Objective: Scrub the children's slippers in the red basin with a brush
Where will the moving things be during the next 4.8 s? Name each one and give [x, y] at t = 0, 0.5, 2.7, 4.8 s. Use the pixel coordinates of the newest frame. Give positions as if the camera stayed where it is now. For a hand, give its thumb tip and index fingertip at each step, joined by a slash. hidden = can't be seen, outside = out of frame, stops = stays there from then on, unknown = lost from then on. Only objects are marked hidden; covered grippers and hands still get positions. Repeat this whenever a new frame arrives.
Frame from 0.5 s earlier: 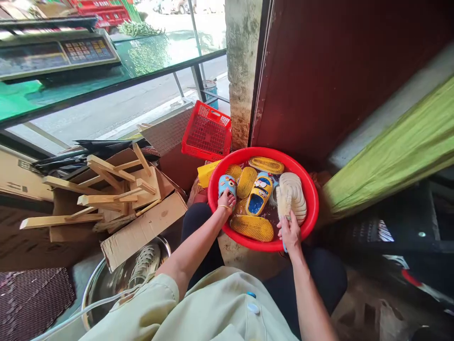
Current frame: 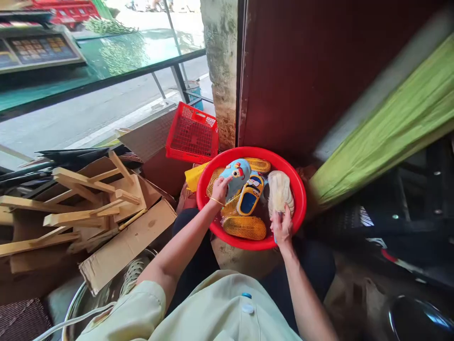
scrub brush with blue handle: [279, 194] [241, 203] [265, 203] [239, 194]
light blue cartoon slipper: [235, 173] [241, 184] [239, 200] hidden
left hand: [230, 176]/[231, 179] [237, 181]/[245, 184] [248, 194]/[244, 198] unknown
right hand: [275, 212]/[284, 204] [249, 223]/[248, 209] [268, 216]/[270, 206] [244, 212]/[243, 199]

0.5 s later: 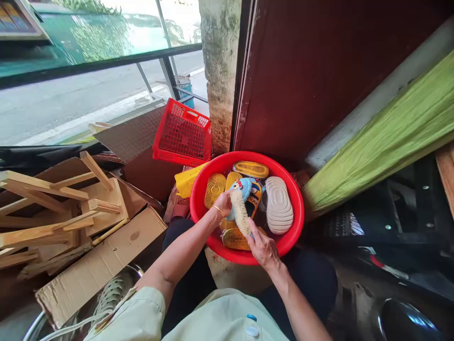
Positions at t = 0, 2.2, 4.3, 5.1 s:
scrub brush with blue handle: [240, 213] [265, 213] [238, 203] [264, 196]
light blue cartoon slipper: [240, 192] [237, 210] hidden [241, 211]
left hand: [235, 188]/[244, 192] [247, 202]/[242, 207] unknown
right hand: [249, 236]/[247, 219] [268, 227]/[269, 216] [243, 224]/[243, 209] [266, 216]/[265, 204]

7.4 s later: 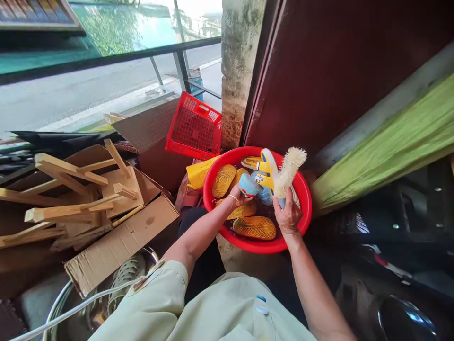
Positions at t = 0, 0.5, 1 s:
scrub brush with blue handle: [289, 170] [301, 178] [313, 185]
yellow slipper with blue insole: [267, 170] [289, 182] [305, 191]
light blue cartoon slipper: [250, 186] [278, 189] [274, 193]
left hand: [247, 181]/[252, 184] [265, 191]/[265, 186] [263, 203]/[259, 202]

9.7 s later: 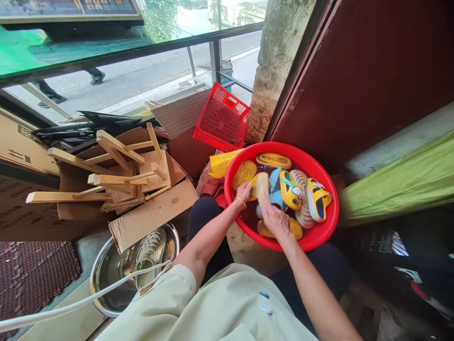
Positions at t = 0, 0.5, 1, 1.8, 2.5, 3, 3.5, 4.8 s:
scrub brush with blue handle: [262, 188] [258, 196] [265, 197] [275, 200] [276, 194] [273, 203] [287, 205] [287, 214]
yellow slipper with teal trim: [254, 190] [250, 197] [255, 198] [262, 200] [263, 200] [258, 206] hidden [262, 201]
right hand: [263, 210]/[265, 196] [259, 219]/[262, 205] [270, 218]/[271, 203] [282, 220]/[283, 204] [283, 215]/[282, 199] [279, 226]/[277, 209] [287, 228]/[290, 212] [292, 238]/[290, 221]

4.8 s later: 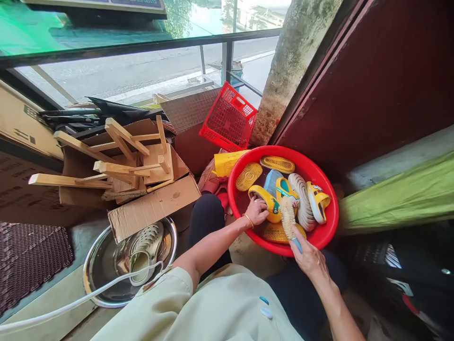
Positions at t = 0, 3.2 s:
scrub brush with blue handle: [288, 218] [280, 204]
yellow slipper with teal trim: [265, 203] [289, 184]
left hand: [267, 212]/[265, 216] [261, 194]/[258, 195]
right hand: [292, 241]/[291, 225] [277, 224]/[283, 214]

